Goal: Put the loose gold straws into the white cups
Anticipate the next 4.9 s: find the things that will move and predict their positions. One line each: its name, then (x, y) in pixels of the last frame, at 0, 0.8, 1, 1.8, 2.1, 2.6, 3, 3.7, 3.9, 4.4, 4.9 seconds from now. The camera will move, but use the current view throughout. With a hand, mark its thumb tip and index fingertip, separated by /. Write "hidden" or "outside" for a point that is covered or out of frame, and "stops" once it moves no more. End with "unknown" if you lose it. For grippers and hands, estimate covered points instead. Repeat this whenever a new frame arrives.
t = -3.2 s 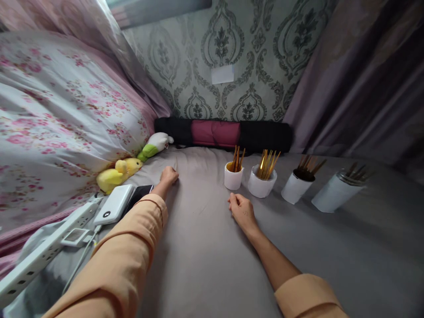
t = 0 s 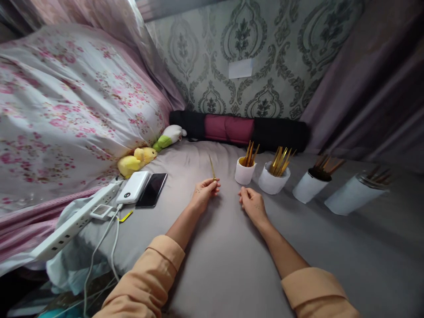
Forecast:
gold straw: (213, 169) (222, 176) (224, 176) (237, 182) (239, 184) (241, 186) (242, 186) (243, 186) (245, 183) stops
left hand: (218, 182)/(220, 180) (227, 196)/(230, 193) (227, 198)/(230, 195) (226, 203)/(232, 199) (227, 204)/(232, 200) (227, 206)/(232, 202) (229, 206)/(234, 204) stops
right hand: (242, 187)/(238, 195) (240, 188)/(238, 194) (240, 187)/(237, 192) (241, 189)/(238, 188) stops

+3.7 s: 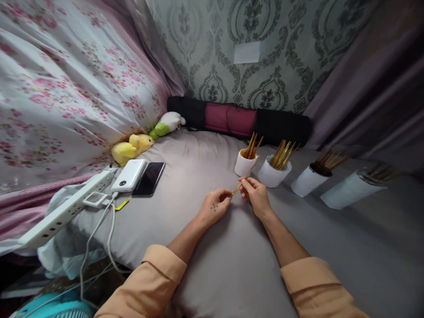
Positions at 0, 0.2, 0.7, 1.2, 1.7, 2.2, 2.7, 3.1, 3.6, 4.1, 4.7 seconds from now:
right hand: (243, 179)/(239, 180) (243, 179)/(239, 180) (244, 179)/(240, 180) (245, 180)/(241, 181) (245, 181)/(242, 183) (244, 180)/(241, 183) (251, 175)/(246, 178) (261, 160)/(255, 166) (269, 153)/(264, 160) stops

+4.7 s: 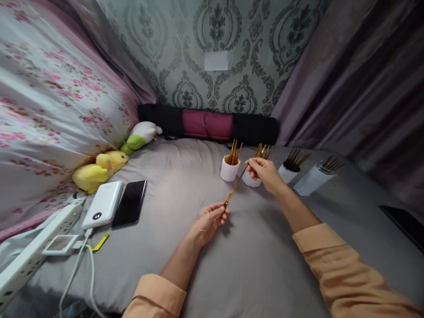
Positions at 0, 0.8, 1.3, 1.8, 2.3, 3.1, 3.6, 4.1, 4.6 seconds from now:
gold straw: (237, 183) (243, 165) (248, 151) (248, 147) (241, 150) (236, 153) stops
left hand: (226, 209)/(226, 204) (220, 204)/(224, 202) stops
right hand: (248, 159)/(246, 164) (258, 141)/(256, 147) (269, 128)/(265, 133) (266, 123)/(262, 129) (251, 128)/(249, 132) (241, 137)/(238, 140) (239, 141)/(236, 144) (240, 140)/(237, 144) (242, 139)/(240, 141)

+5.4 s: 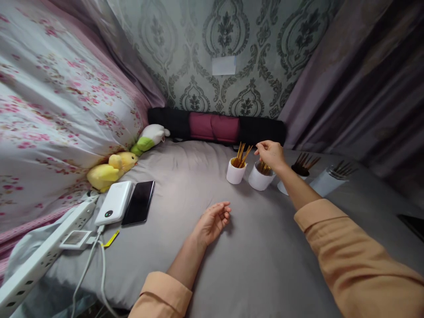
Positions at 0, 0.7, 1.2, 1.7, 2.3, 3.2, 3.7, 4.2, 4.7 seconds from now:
tall white cup with silver rim and straws: (328, 182) (328, 182) (328, 182) (328, 182) (328, 182) (333, 186) (330, 172) (320, 158) (312, 155)
left hand: (225, 205)/(228, 203) (225, 206)/(228, 203) (227, 210)/(229, 205) (245, 216)/(247, 209) (287, 225)/(293, 226) (287, 198)/(284, 195) (319, 190)/(317, 178) (314, 195)/(318, 180) (313, 194)/(317, 179)
right hand: (258, 145)/(255, 148) (271, 153)/(268, 156) (321, 172)/(314, 175) (340, 176)/(332, 174) (346, 178)/(338, 174) (342, 176)/(341, 178) (344, 162)/(341, 163) (327, 147)/(324, 149) (318, 143)/(316, 146)

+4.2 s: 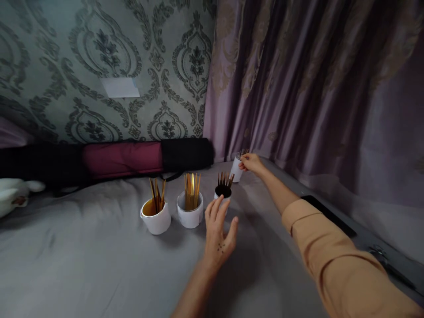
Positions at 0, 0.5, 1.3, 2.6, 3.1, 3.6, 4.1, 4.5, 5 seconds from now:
left hand: (233, 220)/(231, 202) (232, 218)/(231, 201) (232, 219)/(231, 201) (225, 218)/(226, 202) (209, 220)/(211, 205) (196, 225)/(199, 208) (196, 227)/(200, 208) stops
right hand: (239, 157)/(238, 160) (233, 155)/(233, 157) (232, 153)/(231, 155) (246, 161)/(243, 157) (248, 180)/(245, 179) (233, 197)/(229, 193) (225, 199)/(222, 194) (225, 199)/(223, 199) (226, 195)/(225, 197)

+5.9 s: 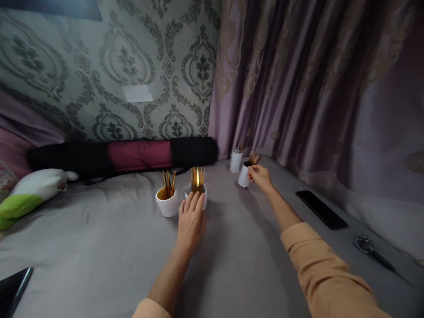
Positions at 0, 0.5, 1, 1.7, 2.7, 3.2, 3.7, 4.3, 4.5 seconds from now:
white cup with black interior and straws: (245, 175) (243, 169) (243, 167) (241, 168) (240, 168) stops
left hand: (201, 212)/(205, 195) (200, 211)/(205, 194) (200, 211)/(205, 194) (200, 212)/(205, 195) (198, 214)/(204, 194) (199, 214)/(204, 194) (199, 214)/(202, 194) (194, 213)/(196, 194) (184, 212)/(185, 193)
right hand: (248, 167)/(248, 169) (244, 161)/(244, 163) (243, 161)/(243, 162) (241, 162)/(240, 162) (236, 165)/(236, 161) (214, 179)/(214, 175) (205, 193)/(203, 189) (199, 197)/(196, 194) (198, 197)/(197, 195)

